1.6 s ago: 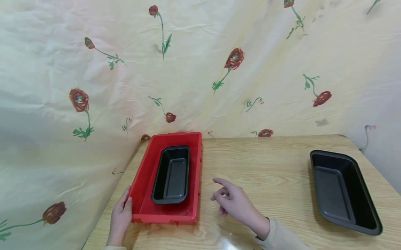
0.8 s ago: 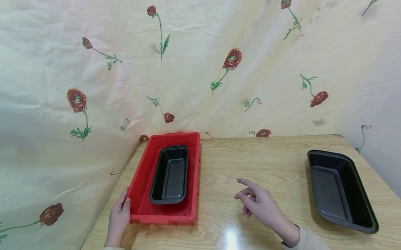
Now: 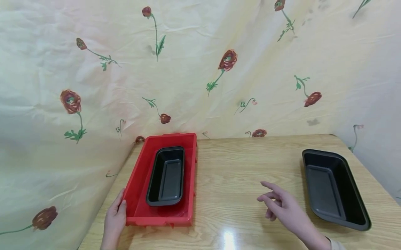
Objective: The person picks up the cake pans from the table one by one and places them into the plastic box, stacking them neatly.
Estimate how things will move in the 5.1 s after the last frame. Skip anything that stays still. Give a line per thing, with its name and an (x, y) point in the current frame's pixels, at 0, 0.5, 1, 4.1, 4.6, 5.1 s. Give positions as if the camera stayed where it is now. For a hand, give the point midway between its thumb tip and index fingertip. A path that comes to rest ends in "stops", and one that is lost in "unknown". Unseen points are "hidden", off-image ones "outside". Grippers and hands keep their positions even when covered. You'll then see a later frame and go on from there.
black rectangular cake pan: (334, 188) (334, 188) (334, 188) hidden hidden (325, 181)
right hand: (268, 189) (287, 192) (313, 193) unknown

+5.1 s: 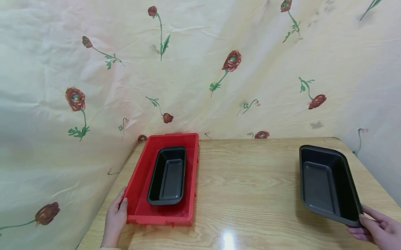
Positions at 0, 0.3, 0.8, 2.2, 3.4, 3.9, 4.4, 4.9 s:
black rectangular cake pan: (328, 185) (319, 181) (302, 176) (263, 164) (234, 159) (224, 158) (214, 159) (204, 161)
right hand: (370, 210) (361, 206) (341, 198) (295, 181) (265, 173) (254, 171) (243, 171) (232, 171)

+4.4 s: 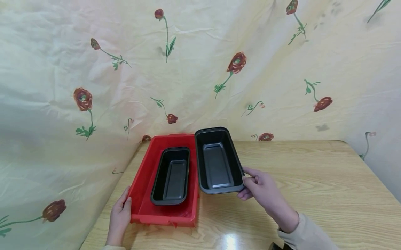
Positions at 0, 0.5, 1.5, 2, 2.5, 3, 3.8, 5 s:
black rectangular cake pan: (218, 160) (207, 162) (189, 166) (181, 167) (175, 169) (174, 169) (171, 174) (171, 174)
right hand: (247, 173) (235, 173) (214, 175) (206, 176) (199, 177) (194, 177) (191, 180) unknown

